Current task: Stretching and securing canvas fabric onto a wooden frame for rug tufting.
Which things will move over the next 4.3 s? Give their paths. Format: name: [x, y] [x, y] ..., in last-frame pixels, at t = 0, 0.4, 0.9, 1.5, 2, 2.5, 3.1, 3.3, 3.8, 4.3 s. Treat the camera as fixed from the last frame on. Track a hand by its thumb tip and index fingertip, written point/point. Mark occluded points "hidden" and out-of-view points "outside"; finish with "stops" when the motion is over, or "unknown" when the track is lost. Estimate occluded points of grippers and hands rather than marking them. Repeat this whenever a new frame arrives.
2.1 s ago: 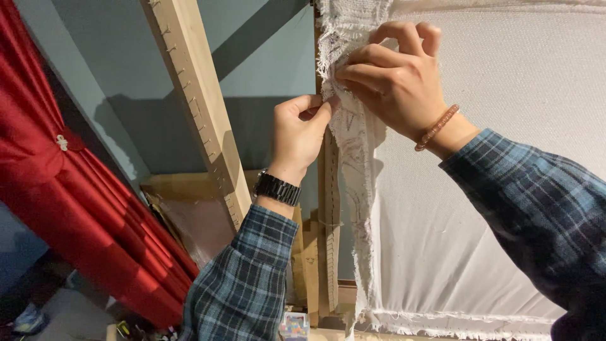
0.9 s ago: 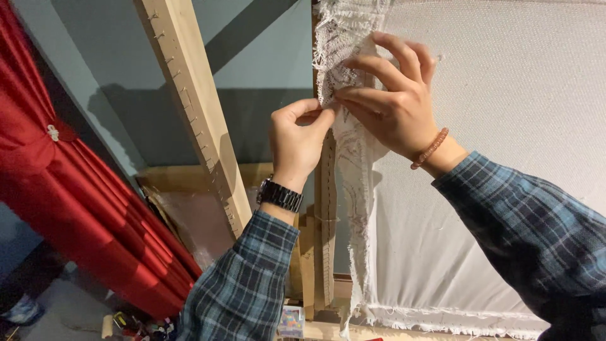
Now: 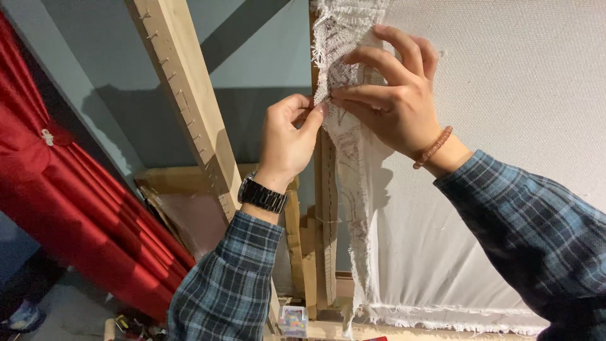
white canvas fabric: [445, 208] [445, 207] [452, 217] [454, 218] [446, 218] [446, 216] [442, 216] [443, 218] [437, 215] [430, 230]
left hand: [322, 104]/[320, 119] [319, 106]/[314, 114] [349, 130]/[335, 140] [333, 124]/[326, 144] [325, 125]/[323, 143] [325, 125]/[324, 142] stops
right hand: [330, 95]/[338, 98] [335, 106]/[338, 102] [333, 108]/[333, 106] [332, 107]/[337, 106] [330, 111]/[332, 103] [343, 127]/[340, 123] [341, 123]/[337, 120] [339, 122]/[336, 118] [334, 123]/[334, 112] [338, 137]/[343, 129]

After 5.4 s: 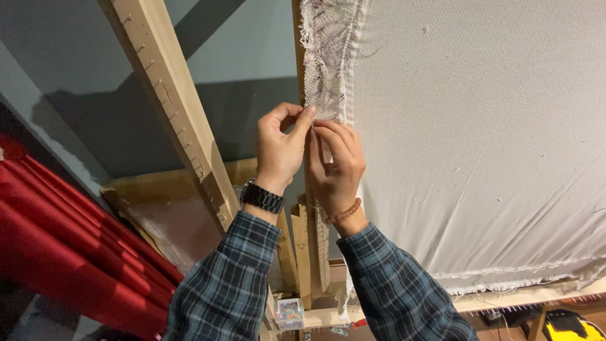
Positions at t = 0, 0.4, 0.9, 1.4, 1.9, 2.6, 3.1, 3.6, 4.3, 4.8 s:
white canvas fabric: [454, 147] [453, 148] [456, 145] [464, 146] [461, 146] [467, 147] [464, 149] [465, 151] [457, 148] [458, 145]
left hand: [315, 108]/[313, 115] [313, 107]/[312, 115] [315, 110]/[306, 115] [312, 112]/[304, 118] [311, 111]/[303, 117] [318, 121]/[308, 120] [325, 131]/[313, 128] [316, 134]/[312, 130] [317, 128]/[312, 132] [316, 129]/[309, 124]
right hand: [312, 133]/[311, 130] [311, 130]/[308, 129] [314, 134]/[310, 131] [328, 126]/[332, 117] [316, 114]/[330, 109] [319, 139]/[330, 131] [321, 145]/[322, 138] [329, 131]/[329, 121] [316, 153]/[326, 142] [322, 149]/[321, 144]

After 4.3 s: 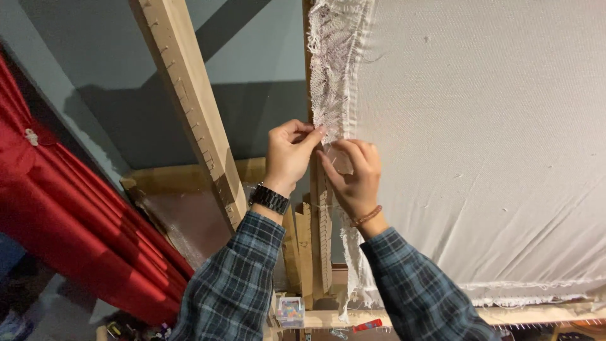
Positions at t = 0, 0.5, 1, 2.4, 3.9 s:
white canvas fabric: [459, 152] [460, 149] [461, 150] [448, 147] [443, 149]
left hand: [324, 127]/[319, 130] [323, 128]/[317, 122] [326, 120]/[311, 111] [322, 111]/[297, 97] [323, 123]/[296, 109]
right hand: [322, 151]/[332, 140] [328, 147]/[327, 142] [322, 143]/[333, 132] [320, 137]/[317, 132] [320, 139]/[315, 132]

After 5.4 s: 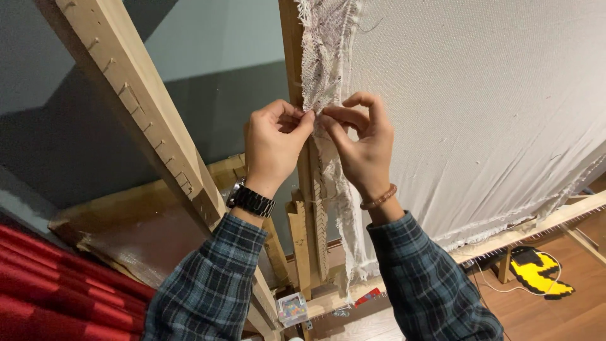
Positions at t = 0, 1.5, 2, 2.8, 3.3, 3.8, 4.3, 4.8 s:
white canvas fabric: [445, 116] [450, 125] [454, 123] [452, 127] [453, 132] [450, 132] [443, 131] [446, 127]
left hand: [309, 115]/[305, 120] [316, 132]/[311, 133] [314, 131]/[311, 133] [314, 132]/[307, 131] [322, 147]/[322, 146] [313, 146]/[318, 147] [313, 142]/[317, 146] [317, 142]/[317, 148]
right hand: [320, 119]/[342, 103] [327, 130]/[328, 125] [327, 126]/[328, 123] [324, 125]/[328, 119] [330, 133]/[331, 125] [326, 135]/[323, 133] [323, 157]/[327, 143] [317, 161]/[329, 147]

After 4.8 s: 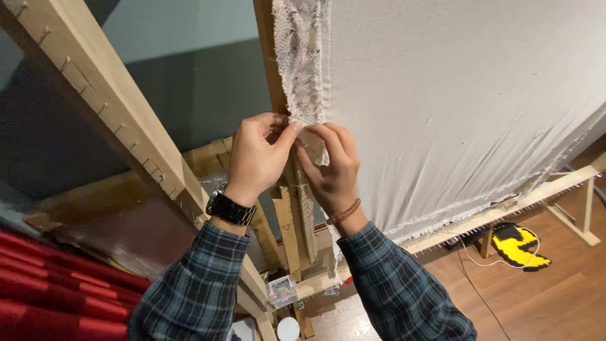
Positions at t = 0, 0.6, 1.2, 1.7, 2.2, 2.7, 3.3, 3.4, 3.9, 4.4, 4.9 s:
white canvas fabric: [431, 104] [453, 95] [445, 96] [439, 100] [438, 108] [436, 110] [432, 114] [431, 113] [427, 112] [430, 117] [429, 119]
left hand: [297, 123]/[298, 129] [297, 123]/[296, 129] [294, 123]/[290, 126] [293, 122]/[287, 124] [295, 129]/[287, 124] [299, 129]/[286, 120] [299, 131]/[295, 130] [297, 131]/[294, 130] [296, 133]/[289, 131] [299, 132]/[288, 131] [300, 132]/[285, 127]
right hand: [298, 143]/[309, 127] [305, 139]/[306, 127] [300, 142]/[298, 139] [300, 139]/[296, 136] [298, 147]/[310, 139] [305, 144]/[304, 138] [302, 149]/[298, 142] [301, 149]/[296, 142] [296, 149]/[293, 143] [297, 157]/[310, 148] [305, 156]/[302, 151]

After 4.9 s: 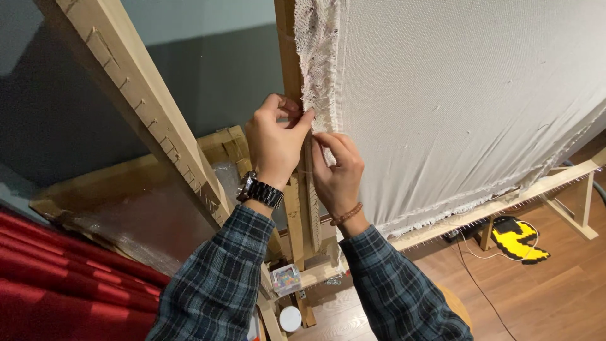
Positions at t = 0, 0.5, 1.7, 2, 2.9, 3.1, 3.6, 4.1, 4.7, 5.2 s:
white canvas fabric: [440, 102] [439, 104] [389, 62] [389, 62] [389, 62] outside outside outside outside outside
left hand: [311, 115]/[296, 110] [311, 114]/[297, 109] [440, 88]/[460, 34] [498, 76]/[517, 18] outside outside outside outside outside outside
right hand: [315, 140]/[312, 135] [309, 143]/[304, 138] [461, 144]/[470, 111] [559, 152]/[561, 134] outside outside outside outside outside outside

